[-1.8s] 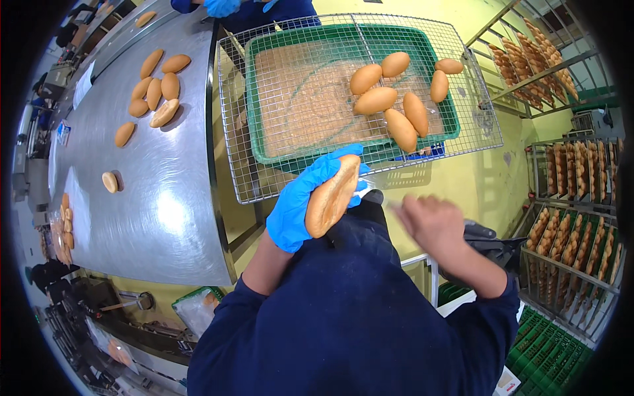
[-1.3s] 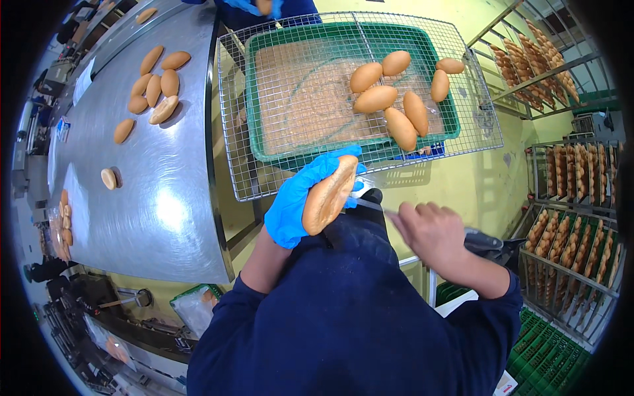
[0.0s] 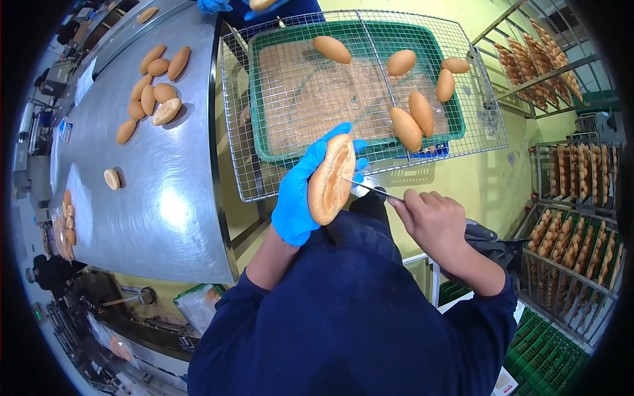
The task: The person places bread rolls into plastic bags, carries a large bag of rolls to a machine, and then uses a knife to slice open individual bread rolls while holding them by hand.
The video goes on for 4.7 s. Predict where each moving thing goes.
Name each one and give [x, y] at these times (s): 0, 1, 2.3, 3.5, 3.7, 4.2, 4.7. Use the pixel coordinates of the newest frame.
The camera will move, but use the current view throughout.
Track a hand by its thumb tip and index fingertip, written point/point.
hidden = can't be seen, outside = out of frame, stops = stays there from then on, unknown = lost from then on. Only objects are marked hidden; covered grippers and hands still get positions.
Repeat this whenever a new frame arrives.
black-handled knife: [394, 201] [381, 217] [462, 152] [543, 255] [537, 223] [485, 191] [491, 165]
oval bread roll: [332, 180] [332, 180] [416, 163] [551, 235] [536, 203] hidden hidden
oval bread roll: [405, 130] [405, 130] [405, 130] [405, 130] [405, 130] [407, 133] [485, 151]
left hand: [321, 143]/[347, 129] [319, 143]/[341, 123] [410, 123]/[417, 108] [485, 206]/[486, 177] [464, 174]/[459, 152] [412, 129]/[391, 110] [469, 123]/[465, 110]
right hand: [388, 217]/[411, 222] [378, 226]/[398, 225] [443, 175]/[462, 182] [551, 241]/[545, 242] [535, 209]/[526, 213] [495, 180]/[485, 181] [478, 152]/[488, 158]

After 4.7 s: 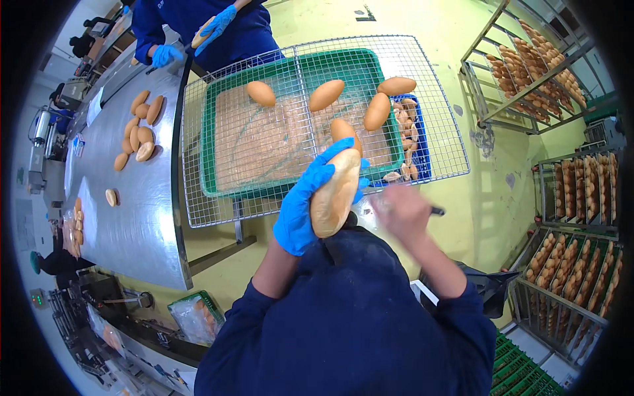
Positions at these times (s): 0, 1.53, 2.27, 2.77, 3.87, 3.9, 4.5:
black-handled knife: [396, 202] [339, 141] [440, 172] [421, 121] [446, 180] [449, 187] [440, 187]
oval bread roll: [335, 193] [178, 178] [110, 191] stops
oval bread roll: [345, 134] [345, 134] [352, 149] [348, 161] [117, 196] stops
oval bread roll: [376, 111] [376, 111] [376, 111] [376, 111] [376, 111] [379, 111] [377, 153]
left hand: [323, 162]/[346, 143] [157, 183]/[168, 166] [364, 137]/[350, 118] [345, 117]/[356, 104] [372, 113]/[359, 98] [381, 115]/[368, 96] [392, 105]/[408, 101]
right hand: [377, 188]/[391, 194] [334, 148]/[342, 150] [435, 176]/[433, 183] [404, 136]/[417, 141] [444, 184]/[439, 197] [447, 190]/[442, 203] [426, 183]/[435, 187]

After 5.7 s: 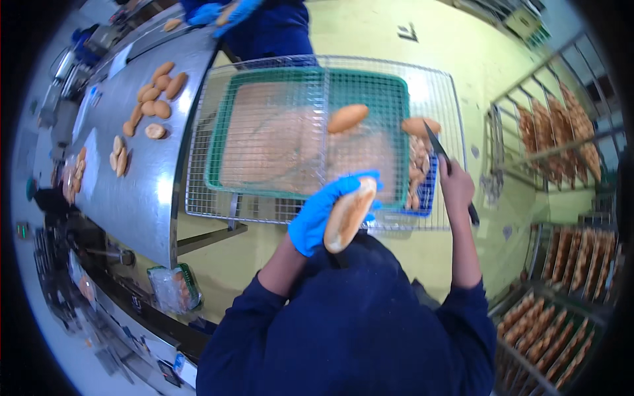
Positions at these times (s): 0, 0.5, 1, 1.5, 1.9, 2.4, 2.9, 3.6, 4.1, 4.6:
black-handled knife: [445, 161] [411, 184] [444, 252] [456, 219] [447, 177] [439, 212] [433, 184] [407, 164] [392, 162] [391, 142]
oval bread roll: [350, 215] [130, 131] stops
oval bread roll: [420, 127] [420, 127] [430, 127] [413, 168] [378, 186] [388, 198] [371, 193] [324, 203] [310, 201] [302, 170]
left hand: [350, 181]/[367, 177] [144, 154]/[161, 130] [427, 150]/[433, 127] [407, 136]/[435, 147] [381, 158]/[393, 145] [393, 179]/[399, 151] [376, 181]/[379, 145] [300, 171]/[341, 150] [275, 164]/[322, 148] [261, 145]/[296, 128]
right hand: [436, 165]/[442, 170] [409, 189]/[411, 197] [443, 254]/[436, 261] [450, 228]/[448, 234] [430, 188]/[445, 195] [436, 192]/[448, 205] [427, 186]/[442, 199] [407, 168]/[428, 181] [394, 155]/[413, 164] [366, 144]/[384, 152]

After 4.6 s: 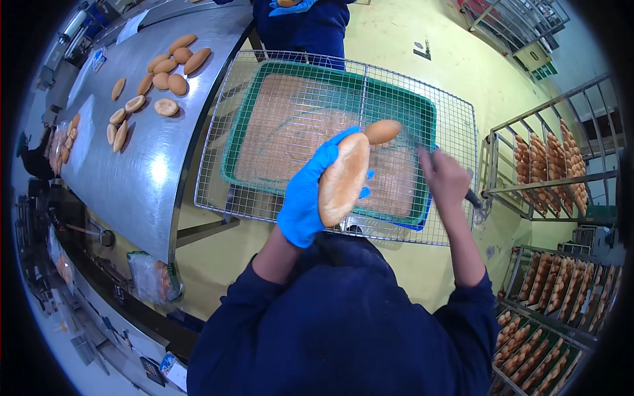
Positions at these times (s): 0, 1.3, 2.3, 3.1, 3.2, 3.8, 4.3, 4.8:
black-handled knife: [438, 166] [432, 224] [414, 205] [368, 203] [341, 223] [301, 146] [298, 211] [316, 218]
oval bread roll: [344, 179] [117, 104] stops
oval bread roll: [381, 132] [381, 132] [382, 131] [303, 208] [277, 212] [212, 175] [207, 168] [208, 183]
left hand: [335, 153]/[362, 140] [340, 116]/[338, 106] [394, 155]/[397, 137] [278, 182]/[299, 155] [247, 183]/[271, 151] [202, 144]/[236, 126] [204, 131]/[245, 121] [208, 148]/[250, 141]
right hand: [415, 164]/[429, 174] [429, 227]/[425, 237] [413, 214]/[412, 215] [359, 211]/[375, 212] [332, 230]/[354, 225] [292, 160]/[313, 169] [298, 197]/[315, 210] [310, 199]/[324, 217]

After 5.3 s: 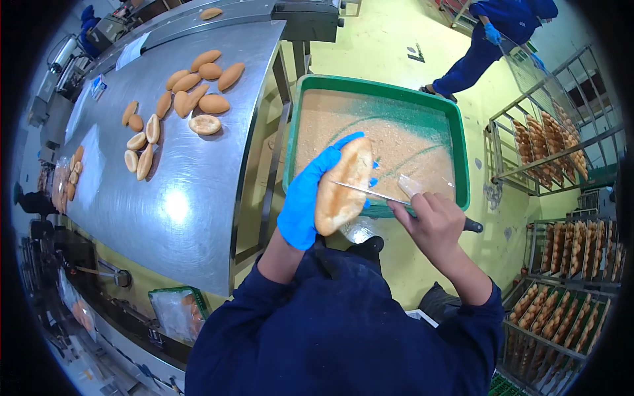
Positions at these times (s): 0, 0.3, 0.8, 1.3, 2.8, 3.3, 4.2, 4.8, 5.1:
black-handled knife: [404, 204] [408, 175] [422, 212] [460, 216] [454, 188] [427, 216] [304, 239] [301, 244] [294, 239]
oval bread roll: [344, 186] [349, 189] [386, 183] [452, 217] [426, 242] [369, 257] [216, 266] [206, 269] [203, 267]
left hand: [336, 151]/[361, 141] [336, 153]/[357, 140] [344, 150]/[378, 134] [420, 186]/[417, 154] [393, 213]/[392, 184] [333, 230]/[340, 198] [212, 235]/[229, 208] [208, 238]/[220, 205] [204, 236]/[217, 205]
right hand: [404, 187]/[426, 198] [406, 166]/[424, 178] [424, 202]/[413, 217] [448, 218]/[456, 215] [446, 201]/[467, 197] [412, 224]/[432, 214] [293, 247]/[322, 242] [289, 263]/[316, 254] [284, 257]/[309, 249]

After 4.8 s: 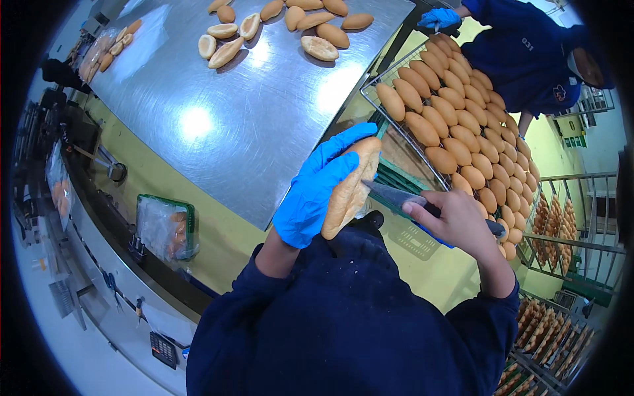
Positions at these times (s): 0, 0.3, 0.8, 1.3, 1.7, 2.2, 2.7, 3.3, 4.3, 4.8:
black-handled knife: [418, 204] [419, 196] [410, 214] [450, 173] [402, 220] [411, 206] [417, 172] [415, 213] [441, 204] [487, 257]
oval bread roll: [351, 188] [349, 183] [343, 170] [363, 190] [365, 193] [364, 195] [344, 192] [359, 215] [367, 237] [455, 256]
left hand: [351, 154]/[362, 128] [344, 150]/[361, 127] [319, 133]/[356, 123] [355, 143]/[380, 131] [358, 151]/[382, 135] [360, 157]/[388, 142] [325, 145]/[369, 131] [352, 166]/[379, 147] [373, 182]/[406, 174] [481, 223]/[484, 224]
right hand: [405, 216]/[420, 218] [409, 209]/[420, 211] [403, 222]/[419, 225] [425, 189]/[442, 199] [397, 205]/[419, 211] [391, 193]/[408, 194] [407, 172]/[422, 181] [404, 198]/[431, 210] [431, 201]/[447, 213] [480, 254]/[483, 258]

